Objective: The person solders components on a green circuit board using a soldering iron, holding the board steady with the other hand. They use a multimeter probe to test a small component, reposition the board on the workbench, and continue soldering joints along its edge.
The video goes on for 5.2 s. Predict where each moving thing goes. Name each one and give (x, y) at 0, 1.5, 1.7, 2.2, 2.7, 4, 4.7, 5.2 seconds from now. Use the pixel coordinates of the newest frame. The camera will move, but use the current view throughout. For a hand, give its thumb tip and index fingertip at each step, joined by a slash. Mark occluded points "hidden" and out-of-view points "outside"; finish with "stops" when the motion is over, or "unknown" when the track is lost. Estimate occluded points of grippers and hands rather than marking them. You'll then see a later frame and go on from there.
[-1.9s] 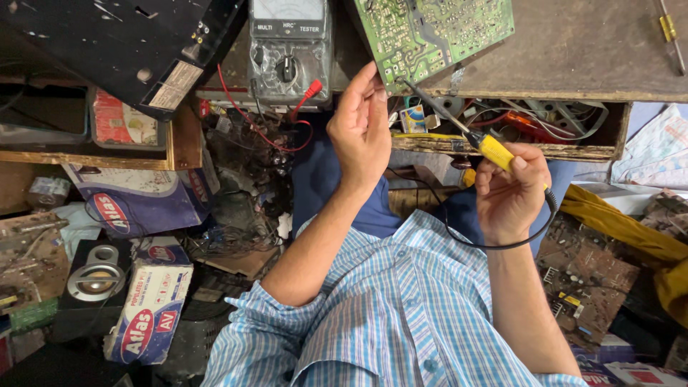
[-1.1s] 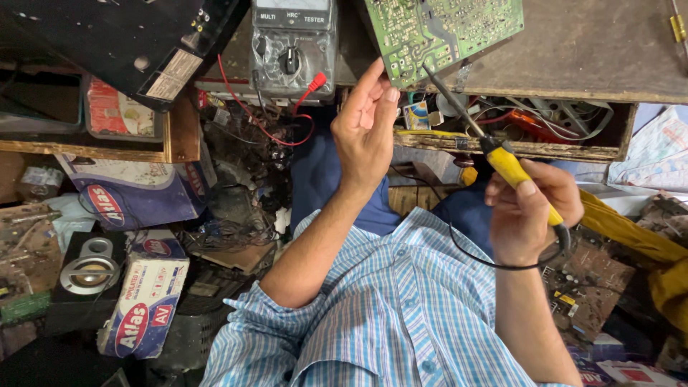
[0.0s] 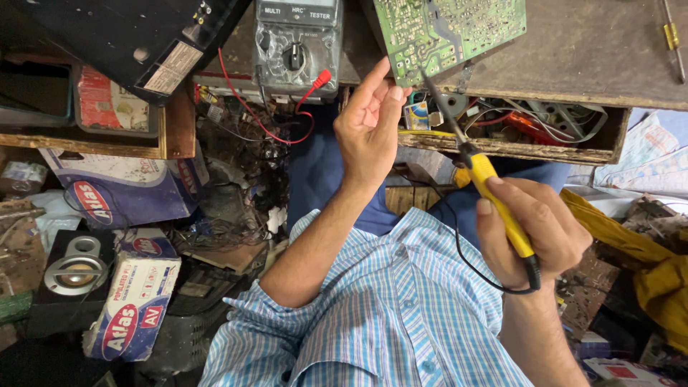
green circuit board: (450, 24) (451, 18) (451, 19) (451, 21) (451, 21) (465, 9) (479, 42) (479, 53)
yellow-handled soldering iron: (473, 157) (489, 144) (486, 140) (485, 141) (505, 140) outside (610, 80) (624, 127)
left hand: (399, 93)/(390, 58) (399, 93)/(390, 57) (398, 92)/(390, 56) (398, 93)/(391, 58) (399, 93)/(391, 60) (402, 93)/(387, 44) (386, 101)/(384, 64) (382, 107)/(384, 81)
right hand: (487, 192)/(498, 183) (534, 168)/(519, 155) (530, 164)/(517, 152) (528, 164)/(515, 152) (550, 167)/(538, 157) (522, 45)/(550, 35) (557, 148)/(572, 139) (592, 177)/(621, 174)

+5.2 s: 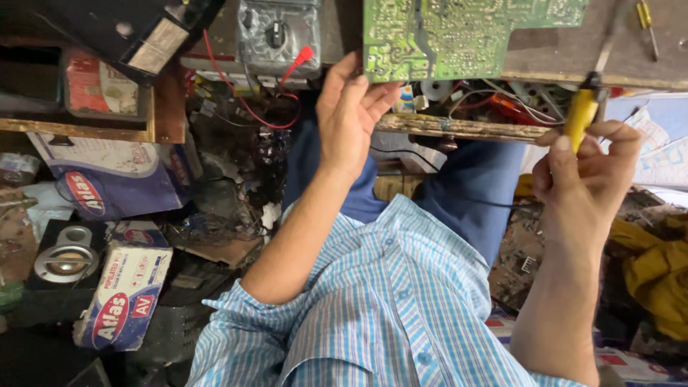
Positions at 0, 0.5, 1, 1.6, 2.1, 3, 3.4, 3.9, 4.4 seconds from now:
green circuit board: (451, 24) outside outside (455, 17) (449, 26) (447, 20) (445, 25) (442, 27) (437, 25)
yellow-handled soldering iron: (589, 90) (607, 119) (636, 16) (509, 143) (459, 154) (454, 150) (454, 151) (455, 154) (654, 135)
right hand: (561, 141)/(588, 137) (626, 144)/(642, 132) (650, 46)/(670, 30) (515, 179)/(532, 160) (472, 183)/(483, 165) (466, 178)/(476, 160) (466, 179)/(474, 161) (469, 179)/(473, 163) (633, 179)/(626, 173)

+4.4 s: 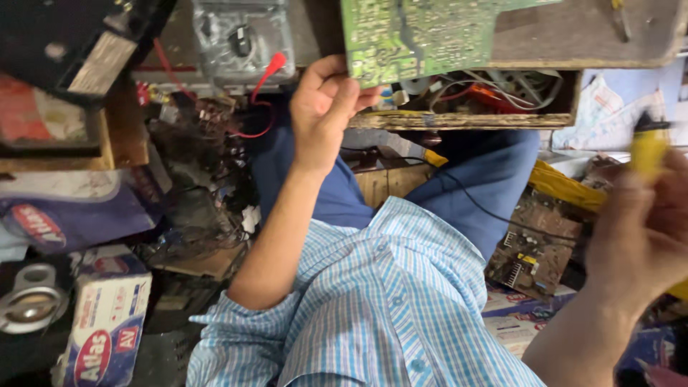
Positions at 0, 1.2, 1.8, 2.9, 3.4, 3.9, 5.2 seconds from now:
green circuit board: (425, 26) outside outside (422, 25) stops
yellow-handled soldering iron: (649, 131) outside outside (532, 100) (469, 152) (464, 151) (452, 161)
left hand: (352, 82)/(351, 61) (359, 92)/(357, 72) (361, 90)/(356, 68) (362, 89)/(376, 79) (365, 89)/(381, 75) stops
right hand: (631, 176)/(623, 170) (594, 19)/(580, 16) (624, 23)/(638, 3) (541, 136)/(558, 118) (479, 177)/(495, 159) (477, 177)/(490, 156) (468, 191)/(480, 171)

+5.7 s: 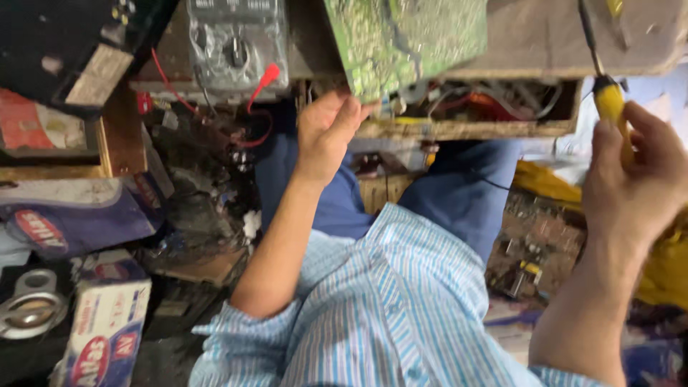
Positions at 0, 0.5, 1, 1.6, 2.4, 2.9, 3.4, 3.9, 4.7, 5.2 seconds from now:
green circuit board: (406, 30) (405, 24) (417, 27) (423, 41) (423, 40) (422, 36) (419, 36) (419, 32) (425, 36) (424, 36)
yellow-handled soldering iron: (606, 88) (612, 6) (624, 121) (466, 172) (459, 173) (461, 173) (624, 137) (522, 139) (464, 164) (466, 164)
left hand: (354, 100)/(373, 87) (360, 104)/(375, 97) (373, 107)/(388, 90) (375, 107)/(395, 103) (376, 106)/(395, 101) (374, 105)/(394, 104) (375, 106)/(395, 105) (375, 106)/(388, 97) (383, 105)/(346, 56) (390, 120)/(354, 53)
right hand: (609, 125)/(630, 108) (618, 38)/(632, 15) (615, 147)/(618, 138) (479, 198)/(492, 179) (470, 203)/(480, 185) (470, 204)/(481, 184) (615, 179)/(616, 167) (529, 167)/(545, 152) (475, 190)/(488, 170) (478, 189)/(490, 170)

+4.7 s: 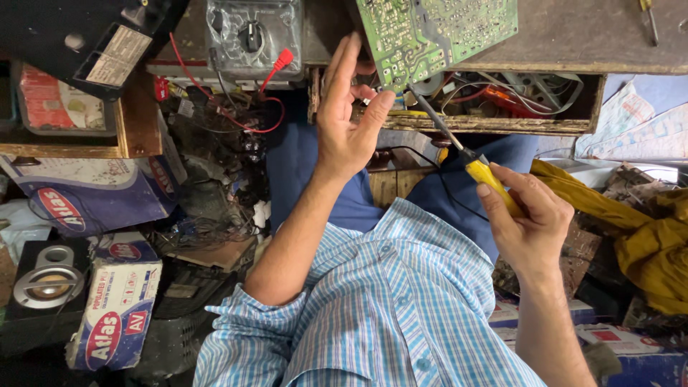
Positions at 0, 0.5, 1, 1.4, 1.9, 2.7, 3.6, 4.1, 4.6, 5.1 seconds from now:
yellow-handled soldering iron: (472, 159) (474, 159) (476, 156) (476, 157) (549, 154) (516, 137) (485, 140) (477, 146) (465, 152) (471, 151)
left hand: (390, 95)/(355, 44) (397, 111)/(363, 40) (401, 88)/(348, 13) (389, 90)/(348, 15) (389, 89)/(347, 15) (409, 97)/(364, 67) (382, 90)/(367, 53) (383, 92)/(368, 54) (385, 94)/(366, 56) (396, 95)/(369, 54)
right hand: (482, 186)/(497, 166) (485, 185)/(498, 165) (488, 184)/(500, 163) (489, 185)/(501, 163) (564, 181)/(580, 165) (527, 163)/(540, 153) (503, 165)/(512, 147) (491, 171)/(494, 156) (482, 179)/(479, 166) (489, 178)/(490, 166)

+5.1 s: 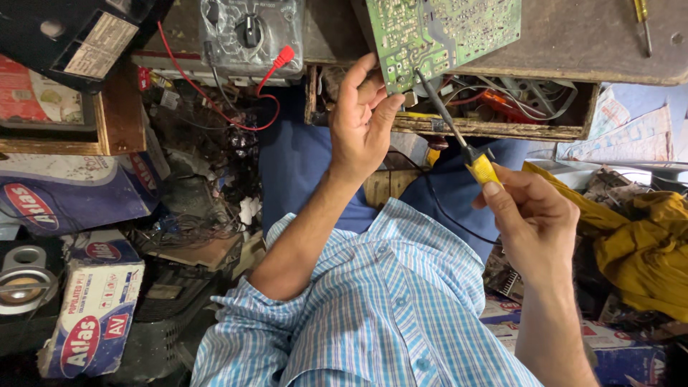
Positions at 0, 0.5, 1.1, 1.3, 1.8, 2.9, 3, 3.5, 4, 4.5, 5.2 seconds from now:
yellow-handled soldering iron: (473, 157) (625, 136) (509, 140) (487, 149) (480, 152) (462, 162) (460, 162) (466, 160) (664, 143) (558, 137) (481, 159)
left hand: (400, 98)/(375, 55) (398, 95)/(372, 58) (391, 101)/(371, 58) (392, 101)/(372, 58) (394, 101)/(373, 56) (395, 102)/(373, 58) (395, 102)/(373, 58) (397, 96)/(373, 60) (394, 95)/(371, 62) (388, 93)/(371, 60) (387, 87)/(370, 52)
right hand: (490, 185)/(491, 173) (595, 168)/(607, 155) (526, 169)/(535, 157) (504, 175)/(514, 160) (494, 178)/(504, 161) (478, 193)/(480, 178) (477, 193)/(477, 178) (481, 193)/(486, 175) (602, 172)/(614, 156) (570, 169)/(582, 153) (496, 186)/(503, 171)

